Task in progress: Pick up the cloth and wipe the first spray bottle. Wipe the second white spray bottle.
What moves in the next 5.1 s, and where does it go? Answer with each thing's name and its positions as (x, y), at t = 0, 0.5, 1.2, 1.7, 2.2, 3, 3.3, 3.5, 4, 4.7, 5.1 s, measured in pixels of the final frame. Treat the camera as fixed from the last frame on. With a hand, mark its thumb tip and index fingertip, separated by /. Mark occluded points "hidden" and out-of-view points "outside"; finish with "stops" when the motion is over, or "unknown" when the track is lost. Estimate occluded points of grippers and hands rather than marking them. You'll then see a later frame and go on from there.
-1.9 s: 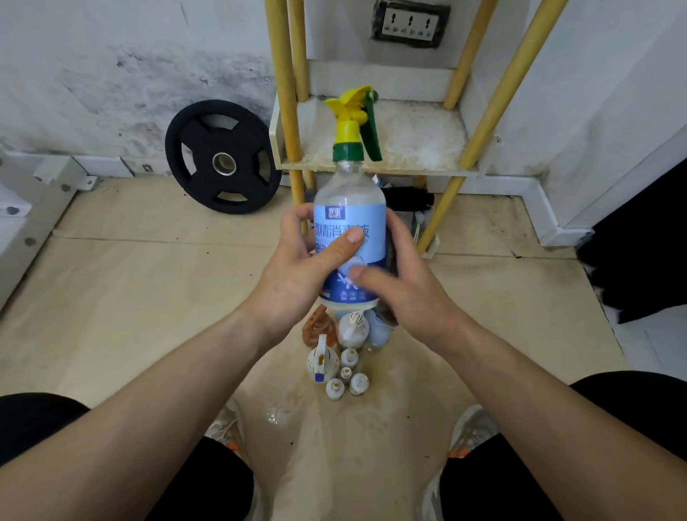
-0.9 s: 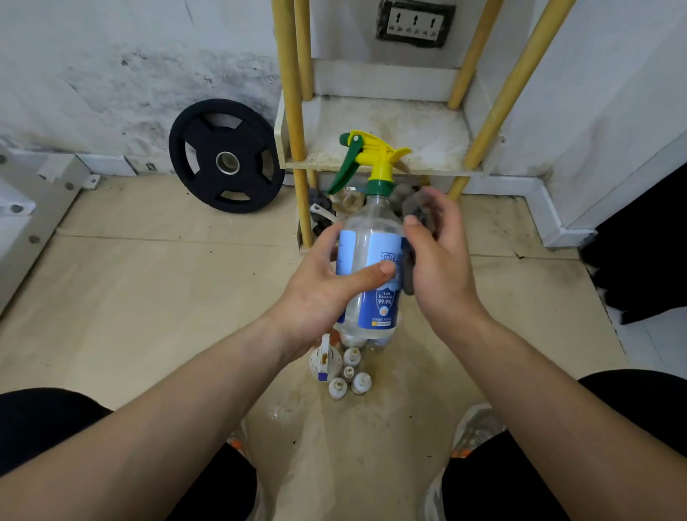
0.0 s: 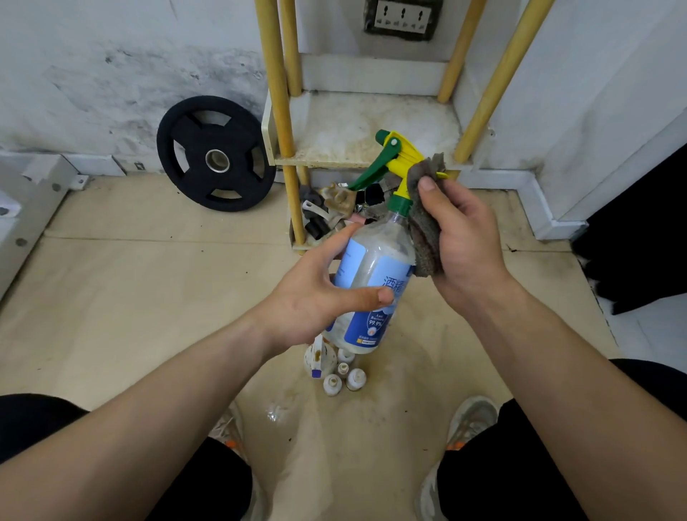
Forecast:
clear spray bottle with blue label and yellow-green trigger: (380, 263) (367, 259) (365, 248) (361, 240) (362, 247) (394, 254) (417, 268) (397, 286) (310, 307) (223, 293) (219, 287)
grey cleaning cloth: (425, 215) (404, 205) (405, 206) (375, 218) (387, 209) (441, 222) (474, 234) (448, 255) (324, 283) (261, 307) (254, 310)
left hand: (395, 294)/(377, 227) (389, 278)/(373, 227) (364, 257)/(376, 246) (355, 262)/(342, 206) (364, 259)/(347, 241) (408, 261)/(403, 248) (387, 251)/(408, 261) (379, 182)/(378, 198) (291, 227)/(287, 230) (203, 278)/(199, 261) (204, 270)/(196, 256)
right hand: (420, 186)/(406, 179) (401, 200)/(376, 196) (403, 223)/(396, 200) (383, 228)/(384, 184) (387, 229)/(396, 193) (414, 239)/(421, 205) (406, 279)/(430, 239) (382, 307)/(414, 251) (302, 340)/(330, 259) (267, 311)/(266, 309) (259, 312)/(256, 308)

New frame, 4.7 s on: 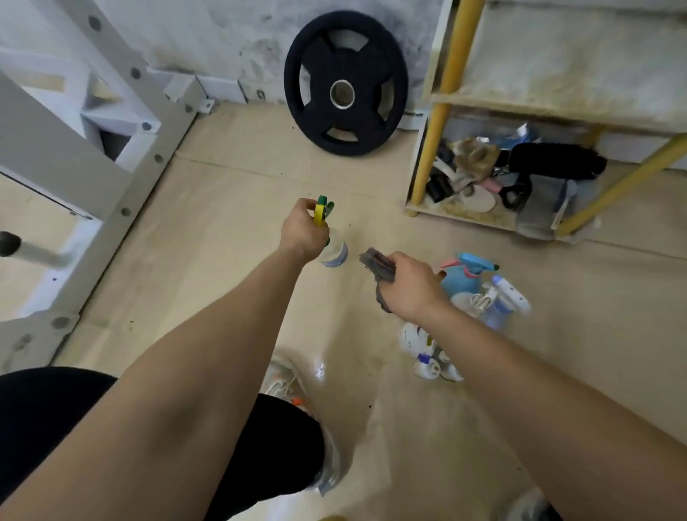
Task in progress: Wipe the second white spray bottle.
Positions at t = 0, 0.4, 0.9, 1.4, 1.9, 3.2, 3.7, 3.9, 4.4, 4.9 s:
clear spray bottle with blue label and yellow-green trigger: (332, 244) (327, 236) (328, 227) stops
grey cleaning cloth: (378, 271) (369, 272) (473, 307) (591, 355) (566, 343) outside (679, 183) (631, 201) (612, 225) (603, 227)
white spray bottle with teal label: (468, 305) (468, 305) (468, 305) (468, 305) (474, 314) (563, 282) (555, 255) (543, 256) (537, 258) (543, 275)
left hand: (320, 225)/(316, 205) (319, 216)/(312, 199) (463, 296)/(463, 288) (570, 396)/(598, 387) (482, 323)/(461, 296) outside/(603, 182) (594, 124)/(597, 132) (575, 108)/(568, 136) (587, 124)/(577, 140) (614, 119)/(580, 160)
right hand: (384, 277)/(382, 274) (375, 276)/(371, 271) (482, 300)/(500, 290) (562, 344)/(575, 344) (550, 346)/(580, 334) outside (630, 208)/outside (583, 225)/(622, 169) (619, 196)/(636, 187) (558, 224)/(615, 199)

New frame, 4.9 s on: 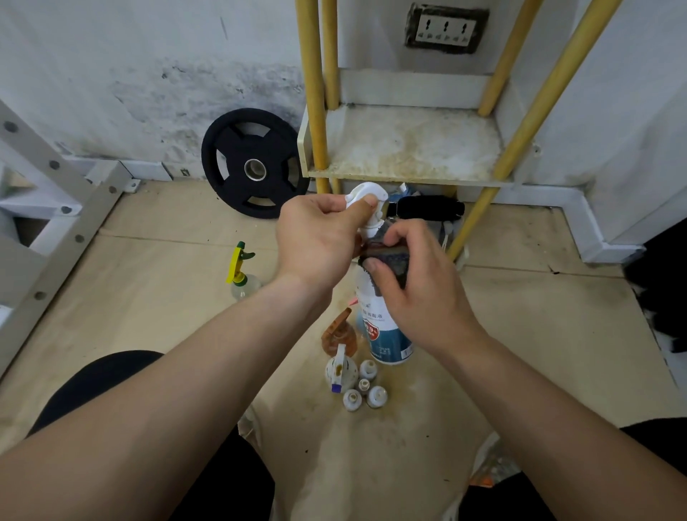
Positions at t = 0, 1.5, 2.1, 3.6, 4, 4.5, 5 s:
grey cleaning cloth: (386, 261) (426, 238) (454, 238) (419, 238) (438, 245) (440, 243) (440, 218)
white spray bottle with teal label: (378, 299) (400, 261) (417, 280) (381, 230) (394, 235) (397, 221) (399, 222)
left hand: (375, 195)/(369, 220) (441, 284)/(389, 239) (434, 303)/(420, 255) (402, 238)/(385, 208) (406, 248)/(397, 210) (378, 234)/(386, 192) (399, 235)/(406, 211)
right hand: (364, 262)/(386, 243) (432, 219)/(436, 216) (449, 213)/(423, 211) (415, 233)/(415, 201) (436, 228)/(416, 217) (437, 239)/(439, 208) (426, 216)/(442, 182)

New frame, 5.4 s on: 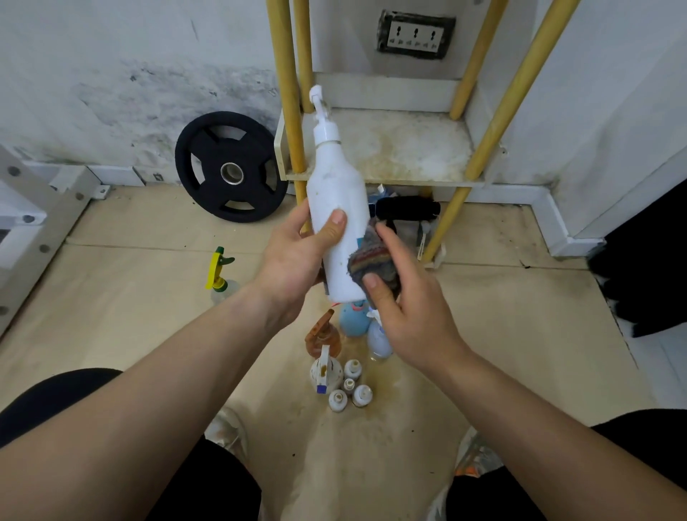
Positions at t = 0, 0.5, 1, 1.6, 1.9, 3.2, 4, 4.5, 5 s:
grey cleaning cloth: (372, 264) (430, 221) (380, 251) (413, 221) (388, 263) (437, 227) (405, 256) (434, 212) (409, 251)
white spray bottle with teal label: (339, 207) (383, 224) (350, 204) (373, 233) (355, 208) (389, 232) (370, 209) (387, 231) (381, 216)
left hand: (344, 209)/(346, 196) (363, 230)/(375, 199) (348, 216)/(351, 211) (381, 252)/(367, 223) (363, 230)/(349, 210) (393, 259)/(383, 201) (362, 233)/(356, 216) (387, 264)/(373, 210) (383, 248)/(364, 203)
right hand: (369, 272)/(377, 221) (419, 216)/(413, 201) (373, 264)/(385, 210) (405, 228)/(422, 186) (383, 269)/(390, 229) (433, 213)/(426, 204) (400, 248)/(399, 228) (430, 201)/(431, 185) (405, 246)/(406, 223)

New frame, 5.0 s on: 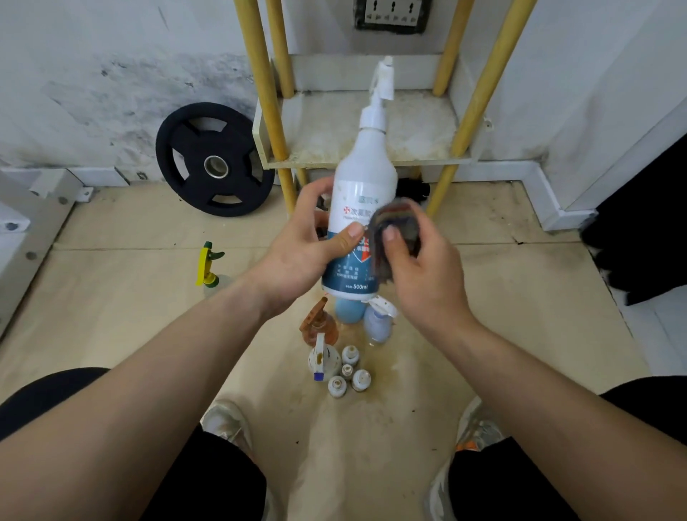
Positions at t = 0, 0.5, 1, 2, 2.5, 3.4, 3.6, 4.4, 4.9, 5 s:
grey cleaning cloth: (393, 232) (388, 240) (393, 239) (386, 231) (368, 262) (377, 234) (384, 213) (391, 222) (352, 271) (349, 270)
white spray bottle with teal label: (362, 198) (355, 202) (356, 195) (352, 194) (335, 192) (343, 185) (351, 193) (344, 184) (308, 183) (309, 182)
left hand: (365, 230)/(345, 186) (362, 227)/(338, 186) (342, 213)/(356, 218) (348, 220)/(351, 197) (338, 210)/(334, 197) (328, 203)/(345, 192) (351, 219)/(353, 189) (337, 205)/(342, 186) (322, 195)/(317, 194) (328, 198)/(320, 199)
right hand: (389, 227)/(389, 204) (382, 237)/(379, 219) (387, 233)/(385, 211) (373, 230)/(380, 207) (360, 255)/(371, 240) (365, 226)/(377, 209) (374, 199)/(394, 184) (381, 206)/(390, 199) (348, 271)/(351, 252) (344, 273)/(347, 252)

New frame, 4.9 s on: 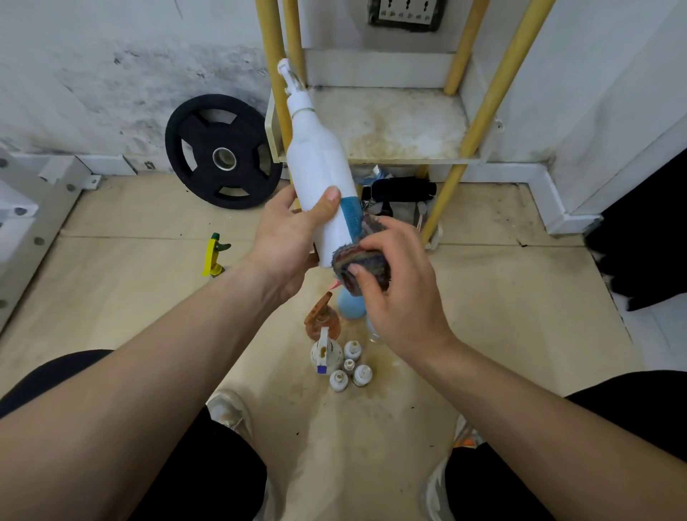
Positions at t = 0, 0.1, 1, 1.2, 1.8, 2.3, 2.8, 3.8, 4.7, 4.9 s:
grey cleaning cloth: (362, 265) (359, 263) (385, 241) (382, 239) (409, 202) (372, 252) (401, 194) (414, 231) (399, 208) (402, 218)
white spray bottle with teal label: (321, 177) (322, 176) (365, 169) (359, 166) (374, 180) (348, 168) (364, 200) (365, 223) (352, 240) (349, 233)
left hand: (335, 189)/(329, 188) (341, 192)/(332, 193) (351, 211)/(343, 196) (349, 203)/(350, 196) (370, 216)/(374, 180) (349, 193)/(348, 176) (385, 233)/(370, 208) (375, 265)/(371, 186) (394, 273)/(384, 208) (387, 265)/(376, 205)
right hand: (358, 265)/(362, 246) (354, 267)/(357, 246) (368, 240)/(399, 193) (367, 240)/(392, 189) (400, 186)/(426, 149) (370, 241)/(371, 212) (391, 187)/(405, 155) (409, 218)/(392, 205) (397, 206)/(374, 182) (401, 215)/(378, 195)

